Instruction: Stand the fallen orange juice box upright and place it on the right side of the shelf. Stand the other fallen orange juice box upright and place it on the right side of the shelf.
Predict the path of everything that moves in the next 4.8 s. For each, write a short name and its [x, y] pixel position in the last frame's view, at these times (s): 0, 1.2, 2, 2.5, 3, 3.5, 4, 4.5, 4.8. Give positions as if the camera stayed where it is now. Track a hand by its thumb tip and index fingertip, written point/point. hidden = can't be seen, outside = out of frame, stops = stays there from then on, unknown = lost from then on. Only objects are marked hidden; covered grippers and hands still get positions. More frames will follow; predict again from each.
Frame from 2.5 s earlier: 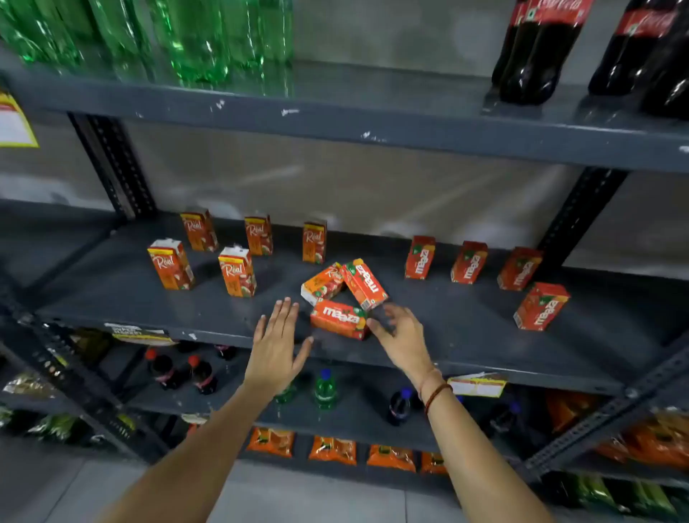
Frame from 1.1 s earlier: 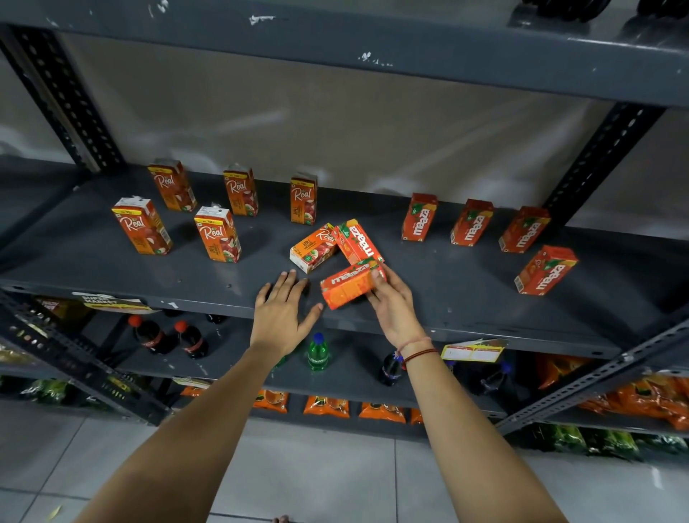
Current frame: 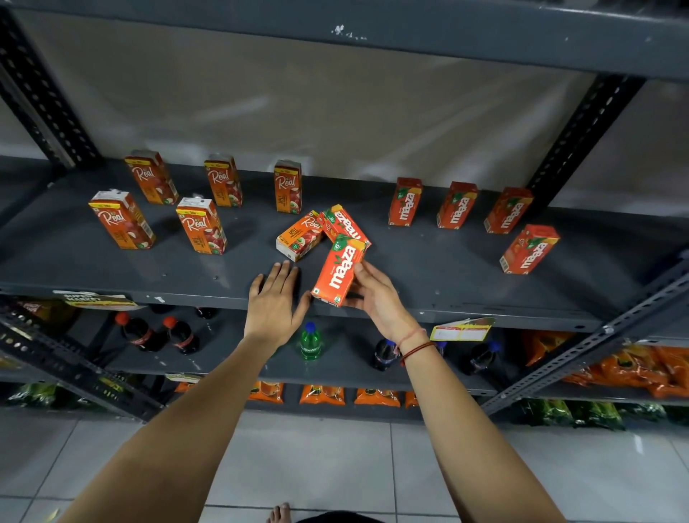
orange Maaza juice box: [338, 271] [451, 237] [468, 242] stops
orange Maaza juice box: [344, 225] [344, 225] [344, 225] [344, 225] [344, 225] [342, 233] [343, 243] [381, 236] [411, 242]
left hand: [308, 291]/[293, 268] [374, 298]/[358, 270] [378, 294]/[358, 276] [379, 294]/[359, 275] [343, 291]/[323, 264] stops
right hand: [354, 266]/[342, 260] [461, 236]/[461, 222] [435, 254]/[463, 248] [447, 265]/[469, 257] [365, 252]/[383, 236] [331, 263]/[346, 248] [329, 276]/[347, 256] [364, 266]/[386, 245] [392, 264]/[410, 243]

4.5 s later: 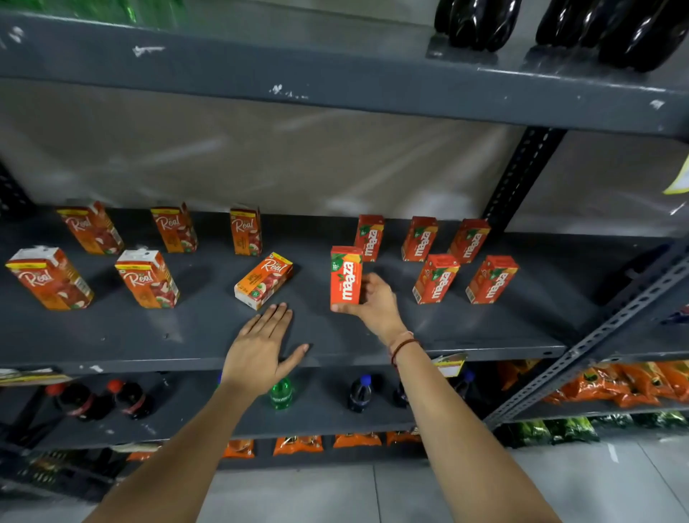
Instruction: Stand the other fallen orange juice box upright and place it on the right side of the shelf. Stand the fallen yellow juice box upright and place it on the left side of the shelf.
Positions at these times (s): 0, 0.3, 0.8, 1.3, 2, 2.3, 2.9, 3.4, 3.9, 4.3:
orange Maaza juice box: [346, 277] [377, 279] stops
yellow-orange Real juice box: [264, 280] [264, 280] [264, 280] [262, 280] [251, 276] [230, 272] [235, 270] [243, 282] [240, 277] [239, 277]
left hand: [306, 340]/[286, 312] [306, 341]/[286, 311] [306, 340]/[286, 308] [233, 341]/[215, 319] [228, 354]/[203, 317] stops
right hand: [331, 310]/[352, 285] [360, 304]/[377, 279] [366, 306]/[381, 281] [259, 278]/[271, 296] [223, 285]/[257, 288] [215, 296]/[235, 286] [216, 299]/[236, 283] [223, 306]/[247, 279] [231, 308]/[248, 281] [235, 304]/[248, 286]

